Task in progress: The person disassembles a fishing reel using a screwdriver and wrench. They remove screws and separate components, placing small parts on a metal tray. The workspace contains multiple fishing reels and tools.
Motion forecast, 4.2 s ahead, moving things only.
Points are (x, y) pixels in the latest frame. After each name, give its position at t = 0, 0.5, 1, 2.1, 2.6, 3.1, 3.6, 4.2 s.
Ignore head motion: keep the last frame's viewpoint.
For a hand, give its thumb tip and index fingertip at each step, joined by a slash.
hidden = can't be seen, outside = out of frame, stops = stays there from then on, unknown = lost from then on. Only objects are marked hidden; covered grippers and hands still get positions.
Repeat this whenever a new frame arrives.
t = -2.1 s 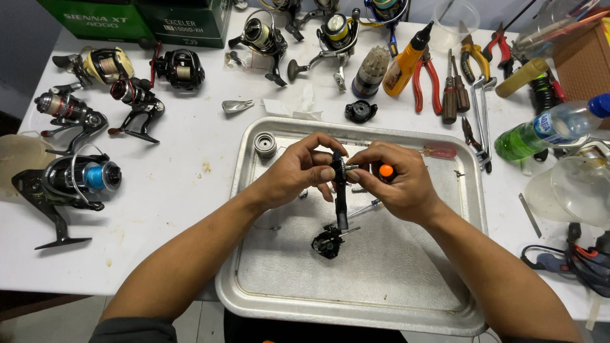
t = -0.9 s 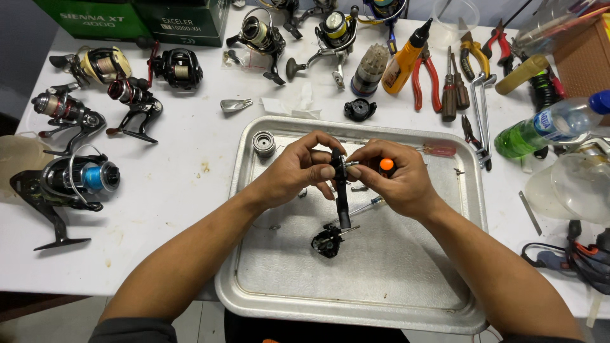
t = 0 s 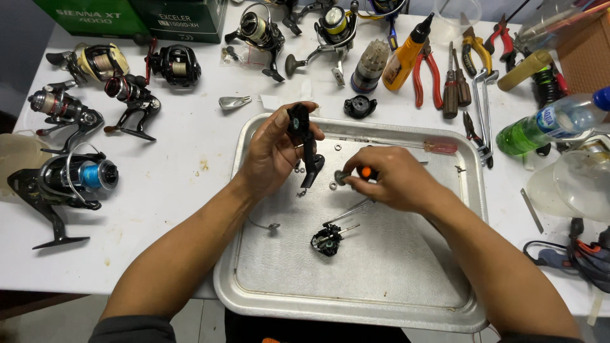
black reel body housing with foot: (305, 141) (309, 149) (309, 147) (288, 127) (300, 142) (319, 163) (324, 170) (325, 170)
round metal drive gear with shaft: (340, 177) (310, 190) stops
orange and black screwdriver: (368, 173) (357, 190) (387, 214) (378, 225) stops
metal tweezers: hidden (403, 160) (403, 160) (403, 160) (394, 155) (350, 150) (341, 159) (343, 161)
left hand: (282, 112)/(313, 102) (290, 120)/(320, 110) (289, 119)/(320, 110) (264, 105)/(296, 93) (274, 118)/(313, 106) (297, 147)/(332, 133) (305, 157)/(335, 139) (302, 154)/(338, 137)
right hand: (349, 182)/(347, 172) (338, 198)/(332, 184) (388, 228)/(379, 210) (407, 88)/(407, 79) (396, 162)/(398, 147) (363, 164)/(365, 148) (349, 167)/(351, 156) (350, 164)/(347, 158)

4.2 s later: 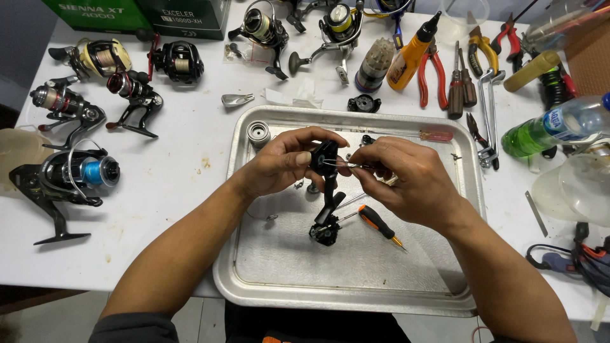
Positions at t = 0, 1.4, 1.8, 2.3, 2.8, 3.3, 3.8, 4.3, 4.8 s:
black reel body housing with foot: (328, 171) (287, 144) (336, 193) (353, 270) (347, 276) stops
metal tweezers: (347, 164) (369, 146) (386, 134) (381, 137) (376, 140) (379, 142) stops
thin small metal washer: hidden (348, 145) (363, 128) (358, 133) (355, 137) (355, 140) (353, 142) stops
left hand: (305, 155)/(342, 138) (275, 165)/(284, 116) (321, 213)/(336, 171) (324, 281)/(346, 256) (328, 284)/(347, 253) (306, 206)/(322, 179) (303, 201)/(319, 184) (306, 205)/(317, 191) (308, 204)/(314, 186)
right hand: (354, 166)/(351, 160) (378, 146)/(380, 138) (392, 137)/(391, 129) (387, 142)/(388, 136) (384, 145)/(385, 142) (386, 145)/(384, 138) (384, 146)/(382, 137) stops

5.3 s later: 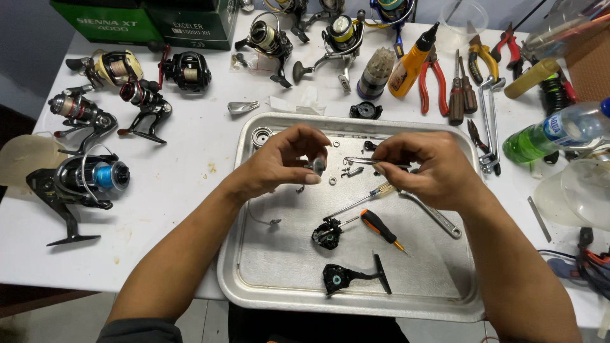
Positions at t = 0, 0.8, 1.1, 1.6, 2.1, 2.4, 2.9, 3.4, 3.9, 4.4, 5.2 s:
metal tweezers: (370, 162) (352, 172) (352, 172) (351, 174) stops
left hand: (321, 181)/(328, 141) (321, 185)/(329, 139) (321, 184)/(330, 139) (322, 185)/(331, 142) (322, 185)/(327, 162) (321, 184)/(326, 161) (319, 184)/(324, 161) (316, 183)/(321, 160) (314, 181)/(321, 159) (315, 182)/(322, 164) (317, 189)/(330, 149)
right hand: (376, 167)/(376, 160) (360, 174)/(359, 168) (360, 174)/(359, 169) (358, 175)/(358, 170) (355, 179)/(354, 171) (356, 178)/(355, 170) (358, 178)/(357, 172) (357, 179)/(358, 173) (359, 177)/(359, 170) (356, 179)/(355, 171) (356, 180)/(353, 172)

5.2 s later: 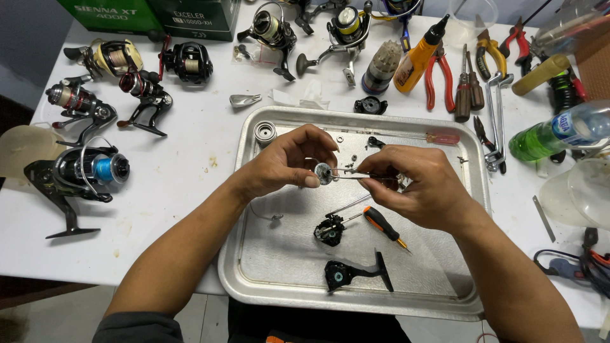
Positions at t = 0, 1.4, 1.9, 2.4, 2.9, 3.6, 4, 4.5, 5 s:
round metal drive gear with shaft: (323, 173) (321, 165) (318, 177) (329, 166) (332, 168) (337, 165) stops
metal tweezers: (355, 173) (366, 148) (369, 143) (357, 167) (357, 169) (360, 166) stops
left hand: (320, 185)/(334, 145) (321, 182)/(326, 127) (309, 196)/(327, 138) (332, 184)/(330, 130) (335, 186)/(334, 134) (339, 182)/(342, 152) (333, 182)/(340, 148) (334, 183)/(341, 164) (331, 173)/(338, 161)
right hand: (360, 176)/(358, 168) (372, 157)/(370, 144) (374, 149)/(373, 139) (364, 170)/(360, 159) (361, 169)/(357, 160) (364, 167)/(362, 160) stops

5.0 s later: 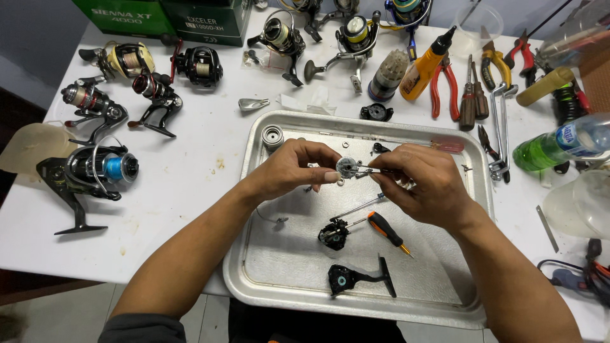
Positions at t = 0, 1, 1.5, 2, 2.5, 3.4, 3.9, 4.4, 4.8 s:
round metal drive gear with shaft: (347, 168) (342, 177) (335, 170) (337, 170) (337, 166) (338, 159) (340, 161) (340, 162) (338, 151)
metal tweezers: (370, 170) (376, 153) (368, 170) (367, 173) (365, 172) (366, 164) (366, 166) (365, 166) (368, 160)
left hand: (338, 178)/(345, 166) (338, 188)/(343, 167) (330, 176)/(335, 156) (331, 179)/(336, 156) (331, 176)/(333, 155) (332, 168)/(340, 154) (333, 171)/(341, 155) (333, 169)/(341, 157) (331, 165)/(334, 145)
right hand: (372, 171)/(370, 163) (382, 158)/(382, 148) (376, 172)/(375, 167) (371, 175)/(369, 170) (370, 173)/(368, 169) (371, 167)/(370, 161) (368, 167)/(367, 161) (369, 167)/(366, 161) (373, 163)/(372, 154)

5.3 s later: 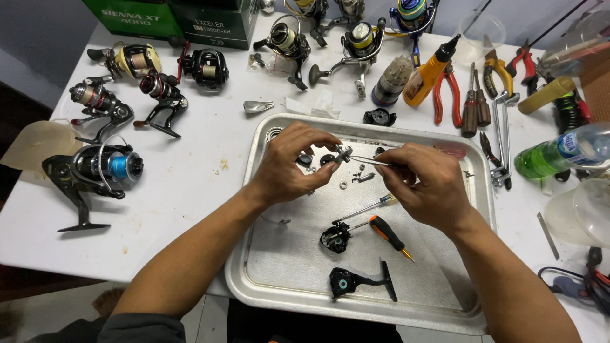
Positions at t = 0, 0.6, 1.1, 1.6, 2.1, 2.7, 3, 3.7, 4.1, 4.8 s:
round metal drive gear with shaft: (343, 154) (341, 148) (341, 151) (343, 149) (343, 156) (343, 157) (343, 157) (326, 140) (347, 187) (338, 169)
metal tweezers: (372, 161) (364, 165) (360, 162) (363, 163) (371, 163) (373, 157) (376, 154) (377, 153) (385, 146) (383, 142)
left hand: (336, 165)/(336, 144) (336, 157)/(333, 140) (339, 161)/(333, 146) (337, 161)/(334, 147) (336, 167)/(339, 142) (334, 157)/(340, 145) (330, 154)/(339, 148) (320, 149)/(326, 130) (339, 188)/(346, 175) (333, 176)/(332, 159)
right hand: (376, 162)/(376, 158) (373, 167)/(371, 162) (371, 166)/(369, 165) (372, 166)/(369, 164) (378, 164)/(377, 158) (380, 160)/(381, 152) (383, 157)/(384, 151) (384, 157)/(384, 150) (391, 150)/(394, 143) (390, 144)/(391, 137)

